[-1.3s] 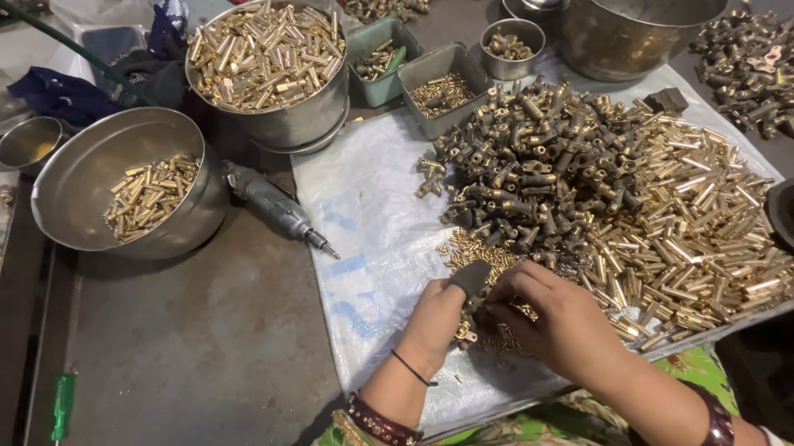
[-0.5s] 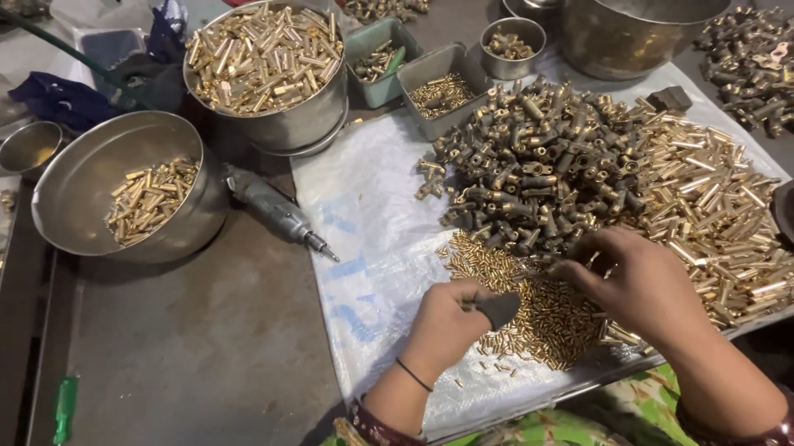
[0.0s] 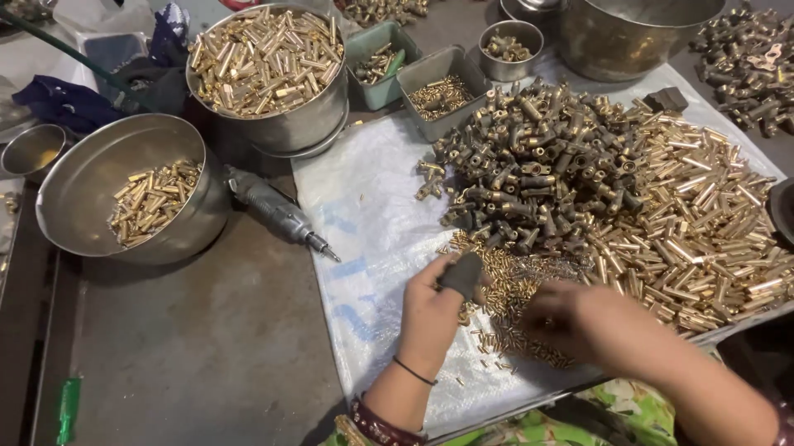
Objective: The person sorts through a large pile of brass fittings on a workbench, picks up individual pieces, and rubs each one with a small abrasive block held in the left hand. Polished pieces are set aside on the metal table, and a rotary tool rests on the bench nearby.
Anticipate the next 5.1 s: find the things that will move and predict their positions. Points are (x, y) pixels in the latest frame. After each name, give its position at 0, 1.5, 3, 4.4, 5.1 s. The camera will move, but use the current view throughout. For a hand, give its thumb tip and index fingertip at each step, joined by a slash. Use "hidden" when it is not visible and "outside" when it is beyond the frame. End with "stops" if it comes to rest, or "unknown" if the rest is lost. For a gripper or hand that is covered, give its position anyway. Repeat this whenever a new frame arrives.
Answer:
dark abrasive block: (462, 274) hidden (510, 336) (444, 268) (456, 277)
dark brass fitting: (471, 297) (261, 293) (139, 322) stops
dark brass fitting: hidden hidden (501, 318) (450, 294) (468, 314)
left hand: (471, 280)/(482, 259) (263, 313)/(256, 283) (505, 337)/(524, 316) (452, 268)/(468, 288) (459, 268)/(476, 295)
right hand: (539, 330)/(523, 311) (621, 259)/(623, 244) (523, 303)/(522, 286) (487, 354)/(475, 331) (495, 315)/(483, 293)

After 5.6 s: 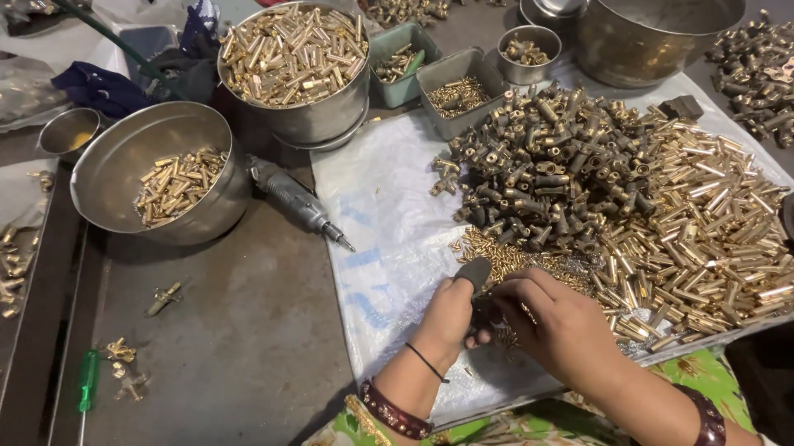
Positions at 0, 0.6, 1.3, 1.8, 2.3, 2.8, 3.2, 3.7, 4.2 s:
dark abrasive block: (473, 274) (481, 279) (474, 274) (479, 278) (459, 258) (473, 288) (505, 300) (500, 301) (515, 327)
dark brass fitting: (483, 307) (488, 309) (483, 305) (485, 308) (464, 290) hidden hidden hidden hidden
brass fitting with lever: hidden hidden hidden hidden hidden hidden (538, 247) (492, 285) (515, 308)
left hand: (480, 262)/(492, 299) (483, 276)/(500, 300) (473, 271)/(492, 294) (482, 274)/(494, 298) (460, 263)/(475, 274) (476, 285)/(492, 268) (504, 297)/(503, 258) (505, 299)/(499, 282) (514, 326)/(528, 303)
right hand: (502, 306)/(500, 291) (510, 304)/(509, 291) (502, 305)/(502, 289) (503, 308)/(501, 297) (507, 311)/(508, 300) (556, 269)/(562, 250) (568, 256)/(560, 234) (577, 299)/(559, 274) (537, 310)/(533, 293)

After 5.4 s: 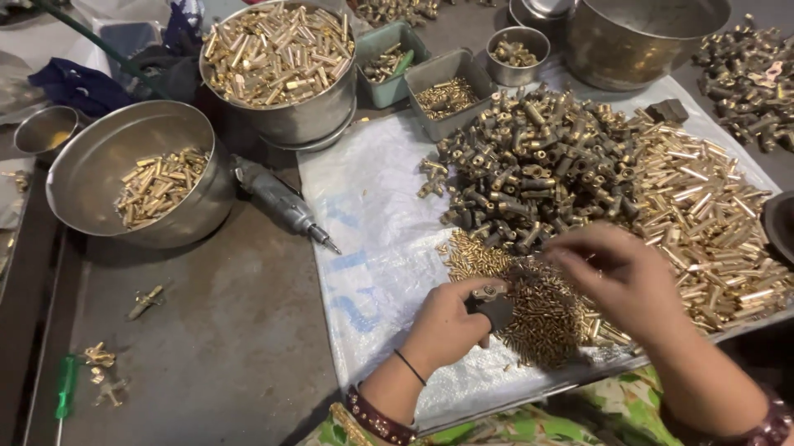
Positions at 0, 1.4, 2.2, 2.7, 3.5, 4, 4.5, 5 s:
dark abrasive block: (495, 312) (463, 273) (445, 255) (456, 267) (464, 280) (495, 300) (492, 298) (498, 316)
brass fitting with lever: (489, 294) hidden (451, 292) (464, 305) hidden hidden hidden hidden
left hand: (489, 317)/(507, 286) (463, 276)/(479, 271) (452, 260)/(471, 284) (460, 261)/(472, 290) (469, 276)/(477, 305) (495, 309)/(495, 282) (490, 294)/(503, 267) (503, 310)/(507, 283)
right hand: (563, 252)/(559, 240) (534, 279)/(531, 265) (489, 317)/(472, 276) (484, 297)/(481, 276) (546, 260)/(545, 238) (552, 262)/(547, 239) (559, 269)/(560, 249) (522, 295)/(520, 284)

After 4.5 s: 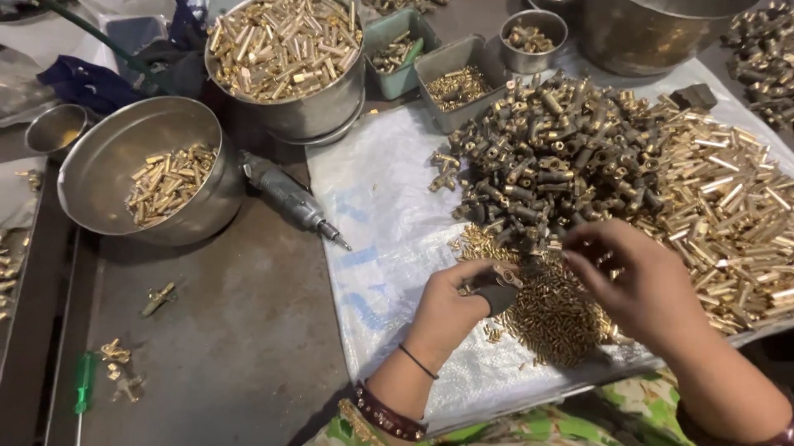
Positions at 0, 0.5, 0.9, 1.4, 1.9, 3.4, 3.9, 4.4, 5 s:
dark abrasive block: (498, 299) (503, 316) (502, 298) (488, 291) (502, 316) (514, 323) (499, 299) (458, 267) (453, 264)
left hand: (495, 294)/(508, 267) (508, 311)/(512, 282) (503, 298)/(507, 287) (487, 293)/(498, 277) (501, 318)/(508, 295) (514, 322)/(520, 299) (506, 299)/(516, 315) (469, 261)/(486, 279) (454, 261)/(480, 275)
right hand: (566, 268)/(566, 247) (529, 295)/(526, 284) (542, 276)/(535, 256) (540, 276)/(537, 259) (516, 302)/(509, 290) (542, 278)/(530, 268) (526, 311)/(510, 287) (502, 324)/(491, 303) (485, 306)/(489, 295)

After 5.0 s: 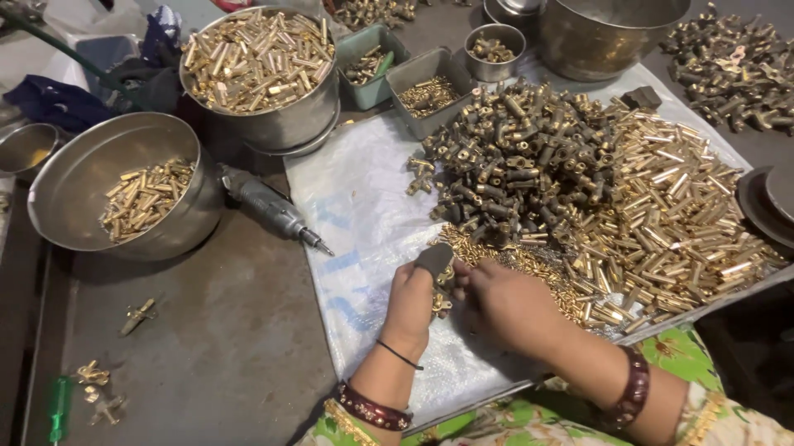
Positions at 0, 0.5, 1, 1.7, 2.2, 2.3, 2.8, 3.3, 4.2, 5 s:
dark abrasive block: (434, 259) (436, 261) (455, 273) (206, 285) (482, 259) (455, 257) (443, 248) (453, 267) (489, 296) (500, 300)
brass fitting with lever: hidden hidden hidden hidden hidden hidden (425, 244) (437, 256) (502, 267) (502, 278)
left hand: (435, 256)/(461, 268) (439, 257)/(458, 272) (456, 275)/(477, 282) (219, 290)/(200, 280) (483, 265)/(503, 254) (457, 261)/(477, 253) (445, 248)/(431, 230) (451, 273)/(451, 240) (483, 299)/(500, 265) (497, 307)/(505, 285)
right hand: (467, 298)/(471, 287) (477, 285)/(468, 267) (478, 296)/(482, 282) (553, 232)/(570, 206) (552, 224)/(575, 209) (564, 222)/(587, 199) (492, 300)/(480, 279) (480, 301)/(476, 285) (512, 283)/(523, 267) (517, 296)/(508, 276)

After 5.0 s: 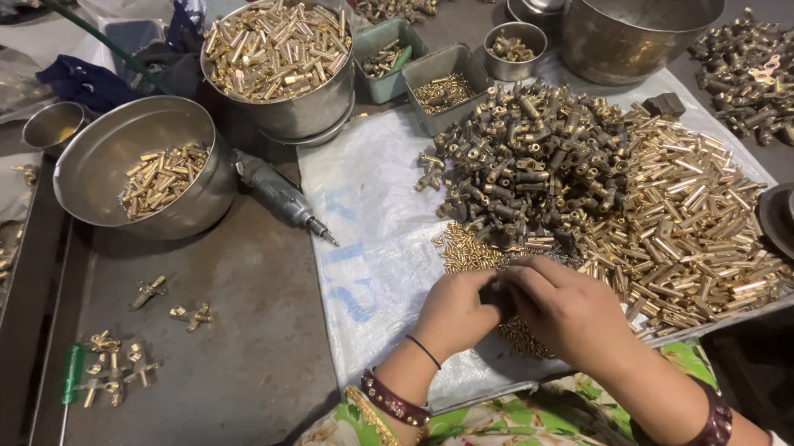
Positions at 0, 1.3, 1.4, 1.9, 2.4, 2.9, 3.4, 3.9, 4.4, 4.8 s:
dark abrasive block: (499, 301) (494, 284) (492, 285) (496, 291) (498, 299) (498, 299) (495, 292) (487, 274) (434, 237) (420, 231)
brass fitting with lever: (501, 280) (489, 265) (488, 266) (488, 269) (492, 274) (494, 274) (488, 271) (483, 302) (445, 263) (433, 262)
left hand: (495, 308)/(505, 287) (482, 294)/(499, 256) (481, 295)/(497, 258) (491, 297)/(503, 267) (490, 302)/(504, 280) (497, 302)/(500, 285) (486, 300)/(497, 283) (486, 282)/(499, 282) (446, 239)/(463, 255) (422, 224)/(449, 258)
right hand: (515, 299)/(507, 278) (515, 265)/(514, 260) (518, 268)/(517, 262) (523, 253)/(512, 238) (528, 257)/(515, 242) (523, 254)/(512, 242) (507, 264)/(498, 249) (504, 270)/(495, 253) (510, 270)/(500, 255) (469, 319)/(454, 302)

